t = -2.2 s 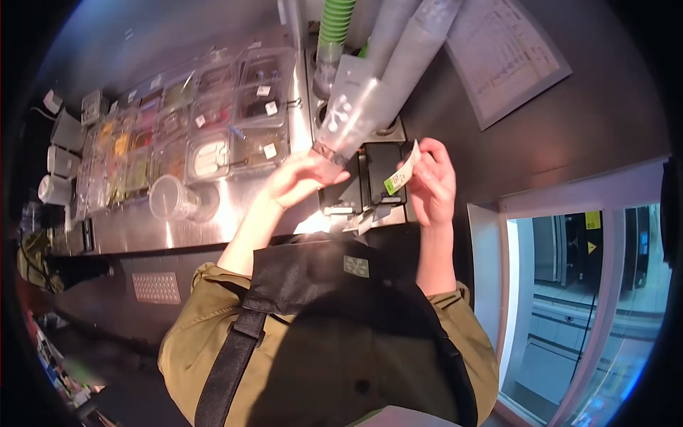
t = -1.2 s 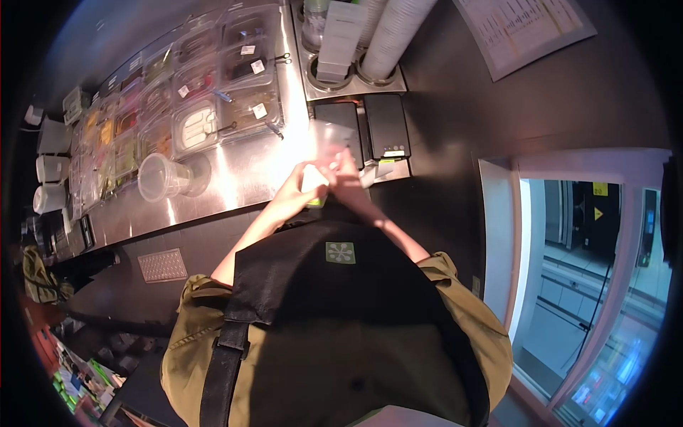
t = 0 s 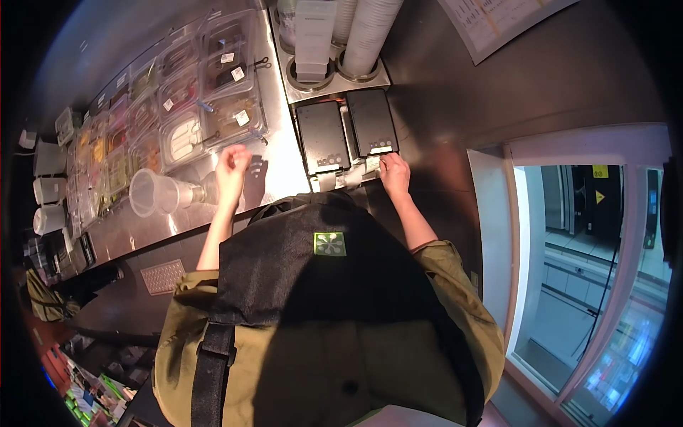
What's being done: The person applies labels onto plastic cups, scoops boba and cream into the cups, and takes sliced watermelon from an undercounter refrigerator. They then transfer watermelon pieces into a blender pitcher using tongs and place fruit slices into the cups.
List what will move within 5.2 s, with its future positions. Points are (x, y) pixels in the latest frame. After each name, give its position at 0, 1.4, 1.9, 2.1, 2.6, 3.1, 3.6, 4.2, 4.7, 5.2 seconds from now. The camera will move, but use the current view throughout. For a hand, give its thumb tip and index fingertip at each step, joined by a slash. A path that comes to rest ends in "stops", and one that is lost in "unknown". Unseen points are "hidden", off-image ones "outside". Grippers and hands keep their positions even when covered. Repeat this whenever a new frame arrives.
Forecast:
white and green label: (372, 163) (377, 166) (374, 165) (373, 167) (352, 160) (320, 152) (279, 225) (179, 259) (107, 295) (148, 285)
clear plastic measuring jug: (149, 193) (149, 193) (149, 193) (149, 193) (149, 193) (149, 193) (149, 193) (111, 236) (97, 235) (100, 232)
steel refrigerator door: hidden hidden hidden hidden hidden hidden hidden (136, 268) (136, 268) (114, 271)
steel refrigerator door: hidden hidden hidden hidden hidden hidden hidden (170, 263) (194, 241) (213, 225)
left hand: (247, 155)/(244, 149) (252, 89)/(251, 86) (248, 94)/(247, 91) (247, 96)/(246, 93) (254, 100)/(252, 96) (210, 215)/(207, 211) (151, 218)/(151, 218) (104, 246)/(108, 250) (94, 255)/(97, 256) (136, 259)/(136, 252)
right hand: (382, 161)/(383, 159) (385, 165)/(388, 161) (383, 161)/(384, 159) (383, 160)/(384, 160) (384, 168)/(385, 165) (334, 152)/(337, 141) (287, 220)/(291, 206) (181, 258)/(182, 248) (104, 296)/(99, 284) (153, 266)/(156, 260)

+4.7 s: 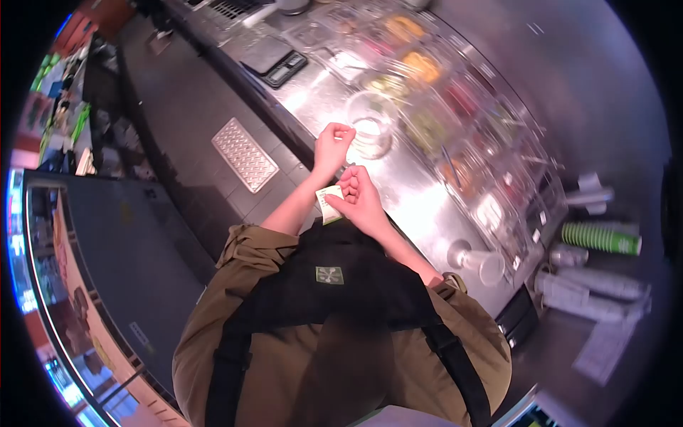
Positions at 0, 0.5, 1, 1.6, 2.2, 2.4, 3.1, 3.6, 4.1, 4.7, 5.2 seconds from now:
white and green label: (331, 204) (310, 209) (279, 246) (267, 254) (255, 262) (318, 273) (287, 276) (259, 278) (304, 200) (255, 164) (112, 59)
steel refrigerator door: (299, 144) (311, 154) (297, 179) (257, 173) (293, 194) (319, 193) (316, 170) (313, 155) stops
steel refrigerator door: (412, 265) (404, 252) (429, 276) (428, 333) stops
clear tub of watermelon slices: hidden hidden hidden hidden hidden hidden (406, 283) (354, 282) (402, 205) (409, 173) (409, 173)
clear plastic lid: hidden hidden hidden hidden hidden hidden (407, 282) (355, 280) (404, 204) (400, 164) (400, 164)
left hand: (352, 133)/(345, 133) (344, 187)/(347, 178) (313, 210)/(321, 213) (226, 201)/(214, 188) (283, 238)/(282, 229) (348, 260)/(355, 256) (396, 234)/(395, 232) (317, 259)/(311, 257) (356, 184)/(360, 182) (291, 139)/(295, 144) (110, 24)/(103, 25)
right hand: (330, 200)/(344, 181) (364, 229)/(368, 226) (397, 252)/(389, 254) (391, 268)/(389, 272) (425, 255)/(430, 253) (423, 262)/(428, 260) (426, 293)/(429, 289) (402, 312)/(404, 310) (452, 243)/(469, 236) (363, 109)/(374, 99) (159, 112)/(160, 107)

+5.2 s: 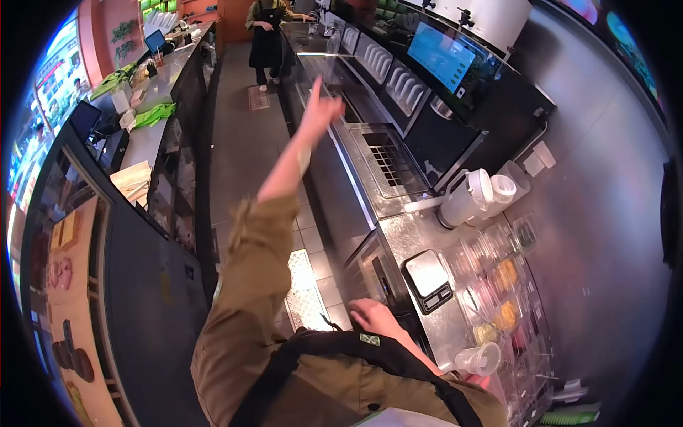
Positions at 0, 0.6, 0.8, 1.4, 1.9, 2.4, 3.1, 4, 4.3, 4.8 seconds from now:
white and green label: (304, 159) (313, 99) (315, 123) (300, 266) (332, 313) (387, 378) (411, 419) (398, 371) hidden hidden
clear plastic lid: (486, 397) (486, 397) (486, 397) (486, 397) (486, 397) (491, 403) (524, 381) (516, 368) stops
metal tongs: (496, 384) (496, 384) (496, 384) (496, 384) (496, 384) (496, 384) (496, 384) (476, 400) (475, 401) (490, 408)
left hand: (341, 106)/(320, 84) (356, 66)/(339, 46) (358, 93)/(350, 81) (328, 242)/(327, 244) (379, 307)/(378, 309) (427, 364)/(425, 365) (442, 384)/(440, 383) (430, 346)/(427, 333) (445, 316)/(444, 299) (445, 309)/(444, 294)
right hand: (354, 313)/(353, 305) (352, 298)/(352, 290) (354, 300)/(354, 292) (371, 310)/(374, 303) (445, 405)/(454, 402) (480, 423)/(486, 417) (525, 395)/(528, 391) (489, 401)/(491, 398) (487, 400)/(488, 398) (507, 397)/(505, 397)

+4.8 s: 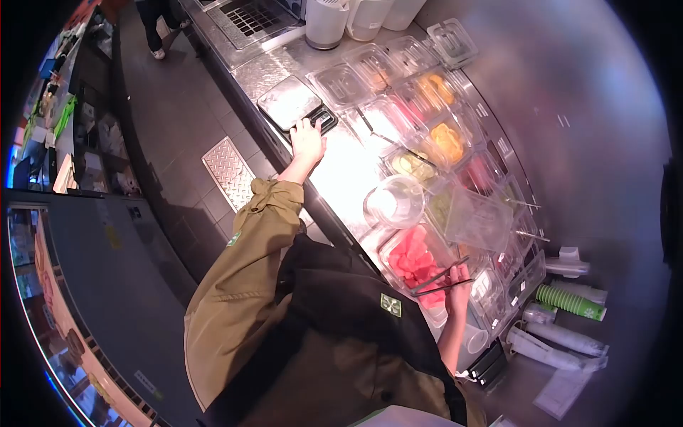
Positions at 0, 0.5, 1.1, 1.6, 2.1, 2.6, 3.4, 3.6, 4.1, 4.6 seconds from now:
clear plastic measuring jug: (395, 203) (395, 203) (395, 203) (395, 203) (392, 209) (341, 162) (346, 145) stops
clear tub of watermelon slices: (418, 265) (418, 265) (418, 265) (418, 265) (418, 265) (418, 265) (396, 221) stops
metal tongs: (443, 280) (444, 286) (452, 282) (468, 279) (465, 303) (457, 296) (446, 249) (417, 233) (392, 206) (395, 204)
left hand: (324, 140)/(317, 121) (332, 137)/(323, 117) (338, 142)/(322, 118) (317, 172)/(307, 157) (381, 207)/(371, 205) (326, 163)/(322, 169) (351, 195)/(346, 199) stops
right hand: (452, 268)/(450, 267) (454, 272)/(439, 269) (466, 281)/(445, 275) (468, 287)/(458, 281) (454, 314)/(465, 314) (445, 309)/(452, 310) (440, 265)/(451, 260) (420, 250)/(427, 243) (395, 213)/(400, 214) (398, 216)/(402, 210)

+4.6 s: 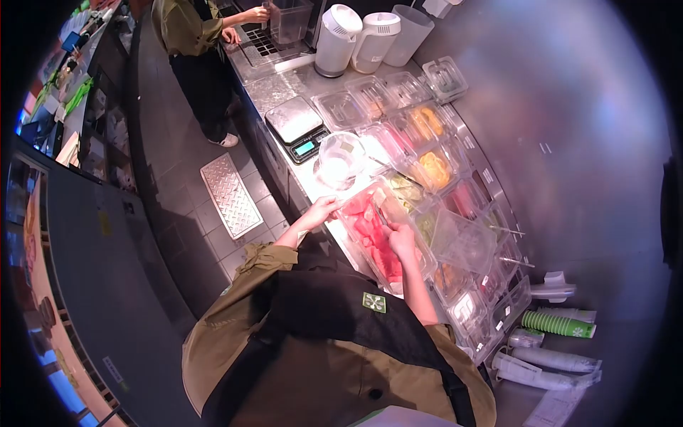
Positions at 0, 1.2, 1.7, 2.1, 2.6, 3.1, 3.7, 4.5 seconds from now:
white and green label: hidden hidden hidden hidden (229, 99) hidden hidden (221, 112)
metal tongs: (382, 218) (400, 233) (397, 167) (392, 116) (385, 108) (395, 117) (357, 68) (430, 244)
clear blender pitcher: (289, 21) (289, 21) (336, 109) (335, 101) (297, 85) stops
watermelon slice: hidden (389, 214) (408, 171) (406, 122) (393, 116) (405, 127) (364, 83) (296, 106)
left hand: (342, 203)/(342, 208) (303, 172)/(306, 174) (312, 154)/(314, 149) (306, 63)/(300, 60) (263, 55)/(265, 54) (317, 144)/(322, 136) (318, 143)/(321, 142) (232, 42)/(240, 46)
right hand: (384, 228)/(388, 224) (406, 251)/(404, 242) (400, 180)/(398, 175) (393, 128)/(393, 125) (388, 126)/(388, 120) (397, 133)/(399, 127) (367, 83)/(373, 76) (430, 254)/(435, 255)

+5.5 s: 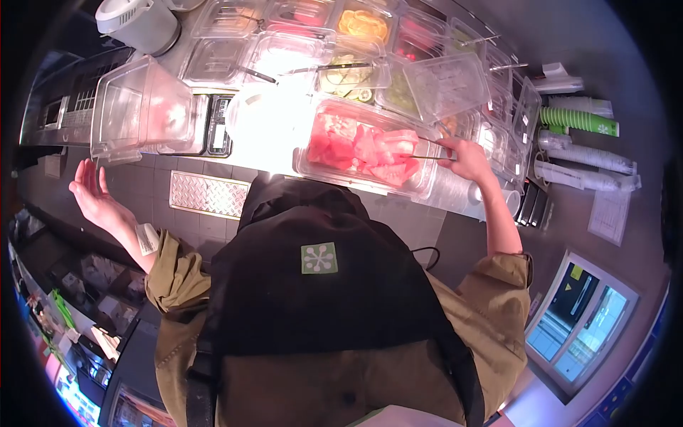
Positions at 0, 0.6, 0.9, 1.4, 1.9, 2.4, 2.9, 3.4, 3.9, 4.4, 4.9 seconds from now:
white and green label: (147, 238) (154, 239) (153, 238) (149, 239) (144, 235) (134, 238) (131, 244) stops
metal tongs: (429, 151) (424, 155) (423, 158) (447, 162) (440, 154) (127, 73) (85, 72) (194, 89) (191, 95) (191, 90) (192, 86)
watermelon slice: (395, 144) (388, 151) (388, 151) (408, 149) (397, 127) (146, 75) (155, 100) stops
left hand: (71, 187)/(83, 161) (76, 188)/(85, 164) (74, 187)/(83, 164) (72, 192)/(79, 170) (72, 193)/(78, 177) (81, 185)/(79, 175) (99, 194)/(86, 181) (103, 187)/(84, 171) (106, 180)/(85, 166) (103, 187)/(83, 174) (103, 186)/(82, 173)
right hand: (443, 164)/(440, 145) (431, 165)/(426, 147) (434, 168)/(431, 153) (456, 175)/(456, 159) (453, 170)/(445, 151) (149, 63)/(151, 49) (85, 70)/(92, 39) (210, 79)/(210, 73) (195, 94)/(200, 89) (204, 73)/(211, 71) (200, 75)/(206, 70)

